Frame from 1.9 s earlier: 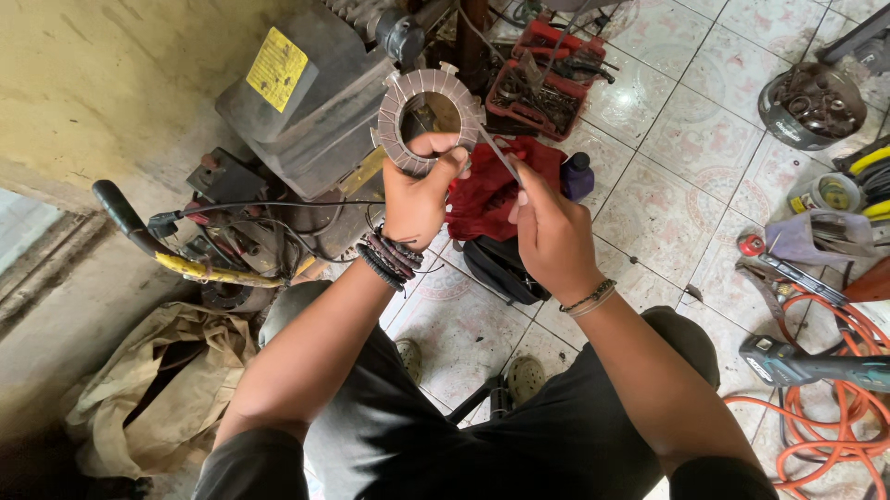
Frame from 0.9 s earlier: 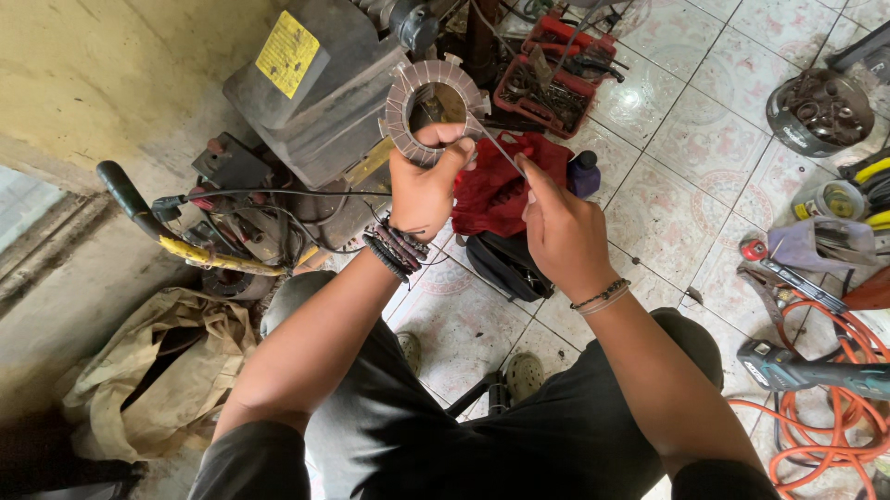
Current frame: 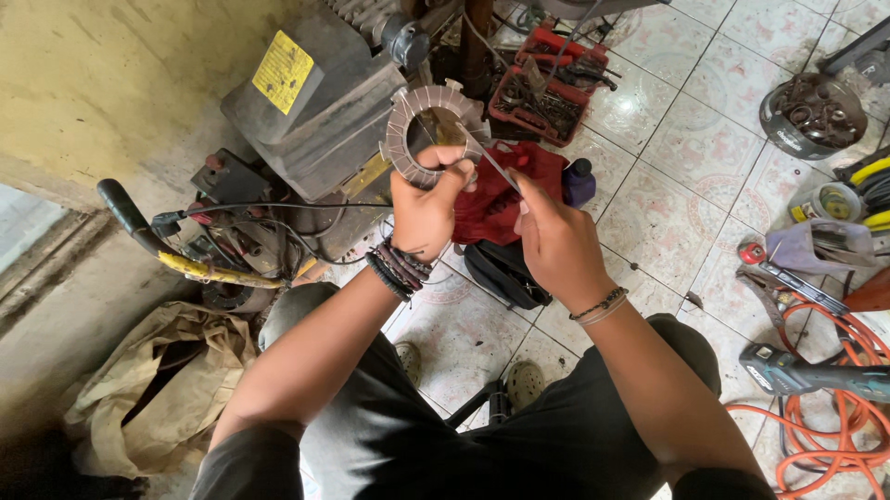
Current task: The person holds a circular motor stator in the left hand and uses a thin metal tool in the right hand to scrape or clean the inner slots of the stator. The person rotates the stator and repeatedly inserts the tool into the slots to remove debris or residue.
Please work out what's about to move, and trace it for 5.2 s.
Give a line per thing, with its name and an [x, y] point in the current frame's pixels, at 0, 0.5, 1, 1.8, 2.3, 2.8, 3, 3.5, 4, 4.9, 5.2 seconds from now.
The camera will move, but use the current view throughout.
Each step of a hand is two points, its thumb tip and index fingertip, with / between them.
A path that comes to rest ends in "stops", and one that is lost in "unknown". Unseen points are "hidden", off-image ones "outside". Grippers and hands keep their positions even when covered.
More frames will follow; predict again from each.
grooved metal ring with tabs: [435, 136] [437, 140] [455, 147] [454, 147] [428, 132] [467, 149] [441, 129] [454, 140] [448, 136] [456, 124] [459, 128]
thin flat metal blade: [496, 165] [498, 166] [497, 163] [497, 161] [495, 165] [505, 155] [537, 145] [506, 152] [529, 152] [522, 144] [514, 144]
left hand: [467, 162]/[468, 153] [471, 166]/[470, 158] [488, 177]/[490, 167] [485, 175]/[485, 165] [462, 158]/[466, 152] [497, 176]/[501, 167] [473, 162]/[475, 152] [477, 174]/[478, 163] [474, 172]/[478, 160] [485, 156]/[487, 145] [489, 160]/[490, 147]
right hand: [528, 205]/[508, 174] [530, 204]/[511, 174] [527, 204]/[508, 173] [527, 202]/[509, 175] [525, 203]/[505, 175] [528, 194]/[511, 161] [559, 191]/[546, 146] [549, 191]/[525, 161] [559, 185]/[538, 155] [543, 192]/[540, 169] [539, 191]/[527, 162]

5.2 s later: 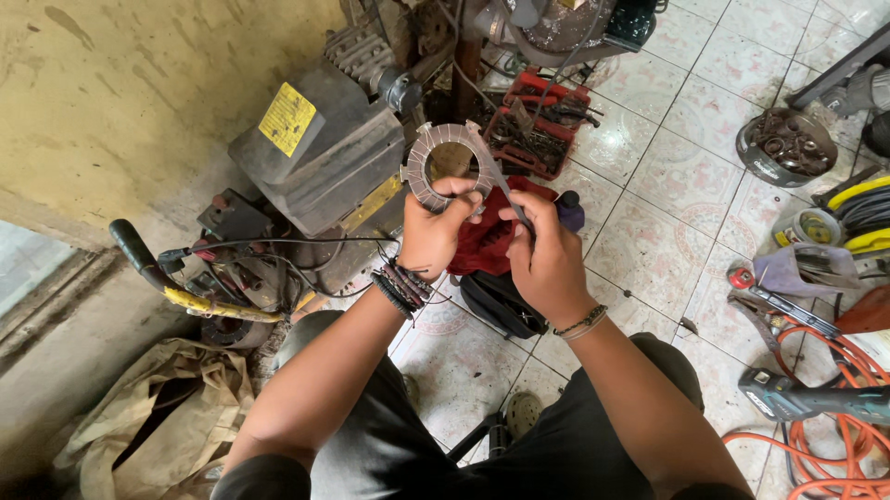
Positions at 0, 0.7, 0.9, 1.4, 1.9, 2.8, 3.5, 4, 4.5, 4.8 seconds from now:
grooved metal ring with tabs: [451, 168] [430, 160] [448, 171] [454, 179] [442, 175] [451, 183] [457, 187] [449, 183] [435, 172] [435, 174]
thin flat metal blade: [501, 182] [477, 176] [481, 176] [484, 185] stops
left hand: [479, 197]/[479, 185] [460, 184]/[461, 173] [473, 195]/[474, 185] [480, 208]/[481, 197] [468, 203]/[472, 195] [479, 210]/[482, 203] [483, 217]/[486, 209] [480, 210]/[483, 203] [466, 201]/[469, 192] [464, 201]/[467, 194]
right hand: [526, 224]/[513, 198] [521, 232]/[495, 197] [521, 228]/[495, 193] [522, 233]/[492, 199] [519, 235]/[491, 203] [519, 237]/[493, 204] stops

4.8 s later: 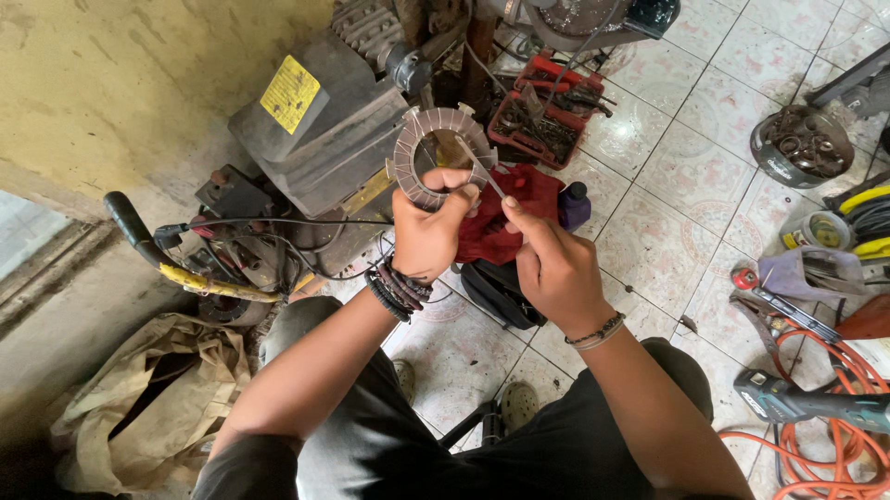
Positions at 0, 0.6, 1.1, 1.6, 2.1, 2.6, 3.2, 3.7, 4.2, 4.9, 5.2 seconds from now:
grooved metal ring with tabs: [442, 158] [442, 161] [443, 163] [450, 165] [433, 150] [450, 160] [449, 162] [432, 150] [422, 150] [427, 159] [429, 159]
thin flat metal blade: [489, 178] [486, 178] [487, 181] [487, 176] [537, 169] [557, 178] [501, 177] [486, 183] stops
left hand: [471, 188]/[474, 181] [473, 190]/[475, 180] [474, 191]/[477, 184] [479, 196]/[480, 185] [464, 183]/[467, 175] [473, 197]/[476, 187] [474, 199]/[478, 191] [462, 186]/[465, 174] [453, 179]/[455, 168] [459, 186]/[462, 179] [462, 187]/[464, 179]
right hand: [530, 229]/[500, 200] [528, 231]/[496, 199] [528, 233]/[496, 201] [525, 224]/[496, 192] [563, 232]/[551, 196] [569, 229]/[570, 206] [541, 225]/[515, 196] [532, 230]/[504, 201] [534, 231]/[504, 201] [526, 234]/[491, 204] [528, 233]/[495, 204]

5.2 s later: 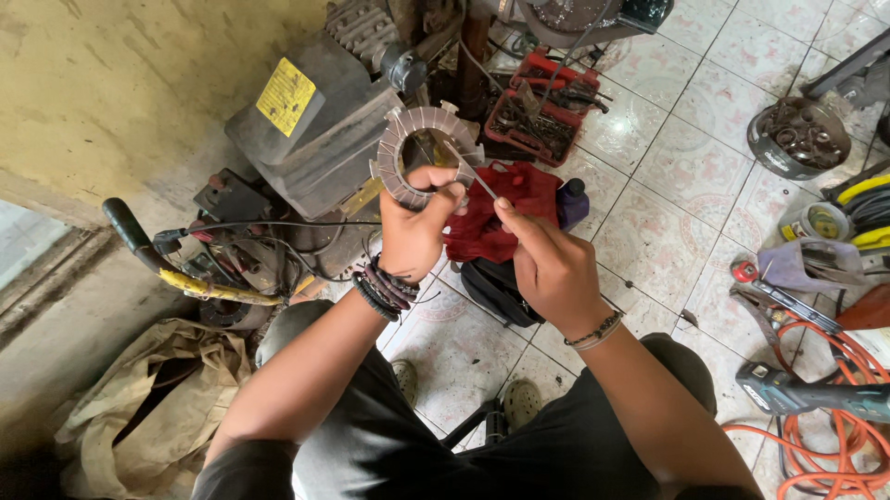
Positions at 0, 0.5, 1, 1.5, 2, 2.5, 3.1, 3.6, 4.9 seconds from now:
grooved metal ring with tabs: [426, 158] [456, 176] [440, 168] [427, 160] [413, 146] [410, 141] [428, 156] stops
thin flat metal blade: [480, 181] [486, 175] [481, 178] [480, 180] [499, 181] [493, 185] [488, 182] [488, 182] [535, 172]
left hand: [459, 186]/[461, 177] [485, 202]/[488, 197] [473, 196]/[473, 189] [459, 185]/[457, 176] [446, 175]/[448, 165] [444, 168]/[444, 157] [462, 183]/[462, 172] [463, 186]/[465, 177] [456, 188]/[459, 174]
right hand: [526, 230]/[492, 202] [530, 223]/[497, 192] [527, 227]/[493, 197] [530, 229]/[496, 199] [555, 228]/[523, 201] [549, 228]/[513, 202] [540, 227]/[504, 203] [535, 226]/[499, 199] [574, 224]/[558, 196]

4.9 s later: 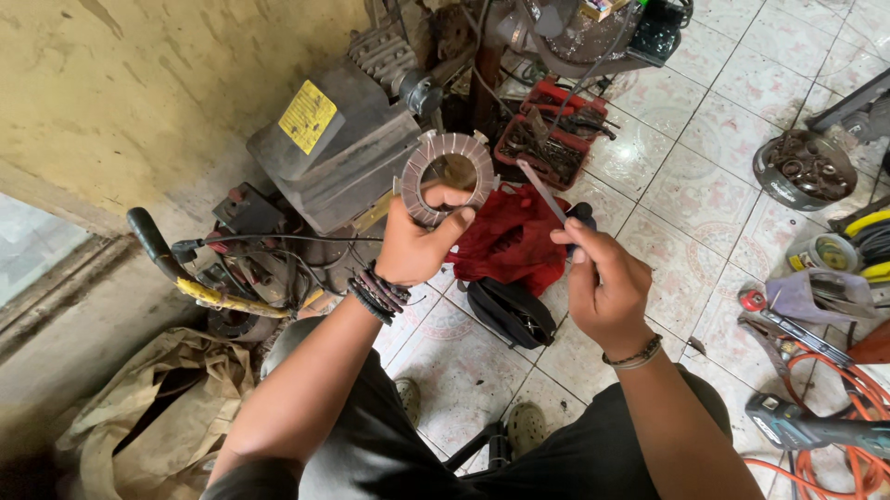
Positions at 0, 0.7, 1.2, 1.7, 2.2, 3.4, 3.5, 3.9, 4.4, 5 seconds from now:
grooved metal ring with tabs: [448, 179] [461, 186] [455, 184] [478, 198] [441, 173] [449, 185] [464, 193] [452, 184] [458, 186] [440, 177]
thin flat metal blade: [548, 197] [553, 213] [506, 210] [503, 214] [533, 200] [502, 208] stops
left hand: [470, 210]/[473, 197] [482, 225]/[486, 215] [476, 223]/[482, 214] [496, 238]/[501, 227] [470, 205]/[473, 193] [480, 210]/[480, 202] [492, 220]/[492, 212] [482, 210]/[484, 201] [485, 215]/[488, 208] [470, 203]/[471, 197]
right hand: [585, 248]/[570, 221] [594, 256]/[579, 238] [567, 251]/[529, 228] [563, 251]/[525, 229] [581, 246]/[553, 220] [551, 254]/[517, 228] stops

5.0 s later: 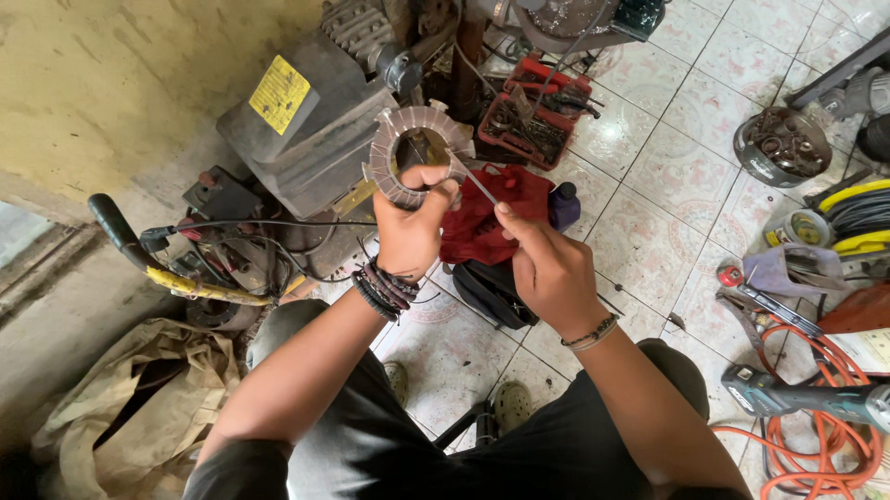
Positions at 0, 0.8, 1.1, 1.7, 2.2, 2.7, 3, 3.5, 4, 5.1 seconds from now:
grooved metal ring with tabs: [419, 156] [439, 166] [427, 160] [428, 161] [439, 167] [439, 166] [442, 166] [441, 169] [435, 168] [387, 136]
thin flat metal blade: [480, 185] [480, 178] [478, 182] [480, 184] [478, 178] [479, 179] [481, 178] [477, 177] [477, 179] [499, 187]
left hand: [450, 183]/[452, 176] [469, 194]/[469, 183] [456, 186]/[456, 178] [457, 188]/[458, 177] [468, 194]/[468, 183] [468, 191]/[471, 182] [471, 193]/[471, 183] [471, 197]/[473, 188] [467, 195]/[470, 187] [420, 164]/[423, 156]
right hand: [527, 233]/[493, 206] [526, 229]/[494, 200] [524, 232]/[490, 204] [526, 232]/[494, 206] [523, 226]/[489, 201] [523, 224]/[491, 199] [524, 225]/[492, 200] [523, 225]/[489, 197] [524, 229]/[491, 200] [557, 233]/[523, 206]

